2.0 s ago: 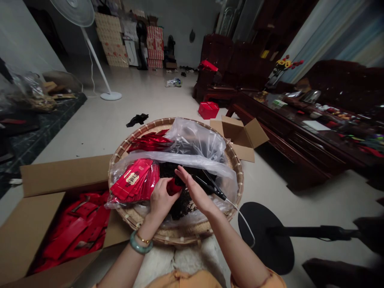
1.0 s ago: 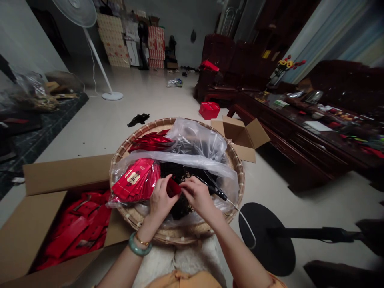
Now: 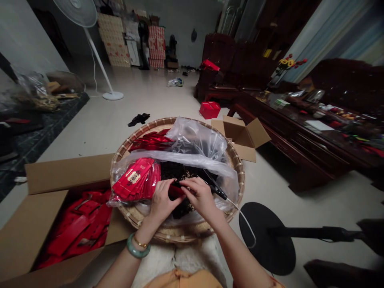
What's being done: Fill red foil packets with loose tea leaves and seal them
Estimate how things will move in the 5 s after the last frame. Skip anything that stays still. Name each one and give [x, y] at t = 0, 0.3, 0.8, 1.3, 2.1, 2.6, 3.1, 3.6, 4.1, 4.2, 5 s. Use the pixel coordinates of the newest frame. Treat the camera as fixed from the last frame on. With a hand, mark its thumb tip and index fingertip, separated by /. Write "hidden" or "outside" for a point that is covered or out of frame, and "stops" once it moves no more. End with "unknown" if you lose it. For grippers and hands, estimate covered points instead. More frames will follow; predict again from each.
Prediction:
red foil packet with gold label: [176, 191] [177, 191] [177, 192] [183, 192] [179, 199] [176, 200] [180, 204] [178, 203] stops
black corded heat sealer: [214, 188] [214, 188] [214, 188] [214, 188] [214, 188] [206, 182] [194, 184] [190, 184] stops
left hand: [181, 193]/[176, 180] [182, 194]/[177, 183] [177, 188]/[176, 185] [186, 204]/[186, 193] [188, 192]/[185, 185] [185, 191]/[183, 187] [190, 197]/[187, 192] [176, 177]/[184, 181] [174, 178]/[187, 187] [175, 179]/[188, 189] [175, 177]/[184, 179]
right hand: [184, 188]/[178, 183] [178, 185]/[173, 179] [184, 183]/[183, 174] [189, 177]/[190, 182] [187, 178]/[185, 182] [208, 185]/[209, 173] [192, 188]/[188, 180] stops

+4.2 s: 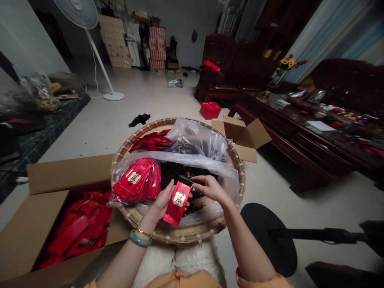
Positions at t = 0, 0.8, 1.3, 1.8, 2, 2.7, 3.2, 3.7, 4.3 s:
red foil packet with gold label: [178, 202] [176, 203] [175, 206] [175, 206] [175, 206] [175, 206] [176, 206] [180, 206] [187, 149]
black corded heat sealer: [191, 183] [189, 183] [188, 186] [188, 186] [188, 186] [188, 185] [199, 185] [215, 202] [215, 202]
left hand: [175, 179]/[188, 190] [175, 178]/[184, 179] [177, 177]/[184, 179] [177, 178]/[184, 179] [177, 178]/[184, 180] [183, 184]/[184, 180] [180, 180]/[182, 184] [173, 177]/[179, 188] [136, 179]/[131, 169]
right hand: [192, 185]/[187, 181] [190, 186]/[187, 181] [188, 188]/[184, 182] [188, 189]/[183, 182] [188, 189]/[183, 182] [188, 188]/[184, 182] [200, 188]/[199, 180] [184, 180]/[185, 184] [193, 165]/[195, 160]

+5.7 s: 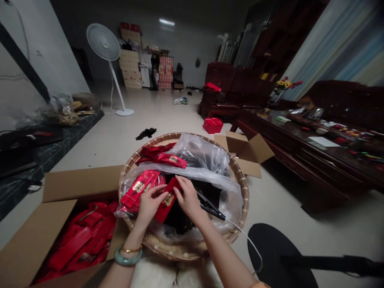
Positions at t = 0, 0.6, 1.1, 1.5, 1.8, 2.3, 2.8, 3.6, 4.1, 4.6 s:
red foil packet with gold label: [167, 200] [174, 205] [174, 204] [179, 199] [181, 204] [181, 202] [182, 202] [181, 207] [183, 208] [175, 203]
left hand: [168, 192]/[167, 185] [174, 195]/[173, 191] [174, 196]/[175, 193] [174, 198]/[176, 195] [176, 201]/[178, 198] [175, 197]/[177, 199] [171, 192]/[173, 195] [170, 195]/[170, 190] [179, 214]/[184, 199] [174, 209]/[173, 195]
right hand: [175, 189]/[173, 175] [183, 191]/[183, 189] [181, 195]/[179, 198] [190, 194]/[188, 196] [187, 205]/[183, 208] [189, 201]/[181, 201] [190, 207]/[182, 201] [194, 196]/[183, 207] [188, 196]/[177, 208] [211, 192]/[195, 193]

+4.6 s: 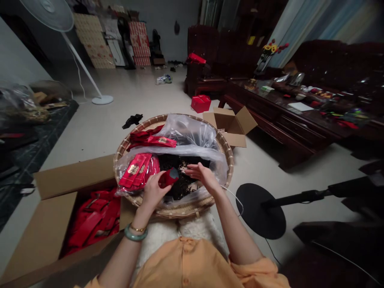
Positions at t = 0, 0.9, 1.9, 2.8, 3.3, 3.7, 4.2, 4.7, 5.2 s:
red foil packet with gold label: [168, 178] [163, 172] [161, 170] [168, 171] [169, 169] [174, 172] [175, 175] stops
handful of dark tea leaves: hidden hidden [180, 175] [183, 170] [184, 166] [182, 155] [177, 157] [176, 160] [174, 162]
left hand: [169, 183]/[165, 172] [165, 177]/[160, 167] [165, 174]/[159, 165] [173, 177]/[164, 160] [167, 172]/[169, 170] [172, 167]/[172, 169] [172, 172]/[174, 173] stops

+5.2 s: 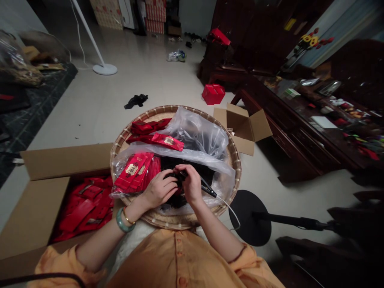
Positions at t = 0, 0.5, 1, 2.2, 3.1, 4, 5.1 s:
left hand: [175, 188]/[179, 187] [174, 190]/[177, 189] [174, 190]/[178, 190] [169, 187]/[174, 188] [175, 188]/[178, 190] [178, 189]/[182, 188] [179, 195]/[181, 183]
right hand: [188, 167]/[180, 169] [181, 181]/[171, 175] [184, 185]/[180, 185] [188, 182]/[184, 179] [182, 189]/[181, 187] [182, 184]/[181, 184] [179, 192]/[177, 190]

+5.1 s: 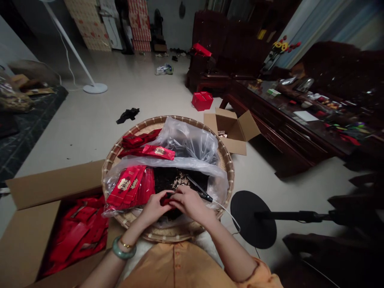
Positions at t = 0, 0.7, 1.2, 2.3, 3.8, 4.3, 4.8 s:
red foil packet with gold label: [169, 201] [169, 205] [168, 208] [172, 207] [171, 212] [172, 211] [170, 215]
left hand: [173, 205]/[174, 193] [166, 204]/[169, 195] [162, 204]/[167, 201] [166, 207]/[170, 206] [167, 212]/[172, 211] [166, 212]/[169, 212] [167, 215]/[172, 207]
right hand: [171, 202]/[170, 201] [197, 178]/[193, 173] [197, 178]/[196, 176] [174, 198]/[169, 196] [172, 220]/[174, 215] [178, 206]/[172, 190] [174, 219]/[176, 213]

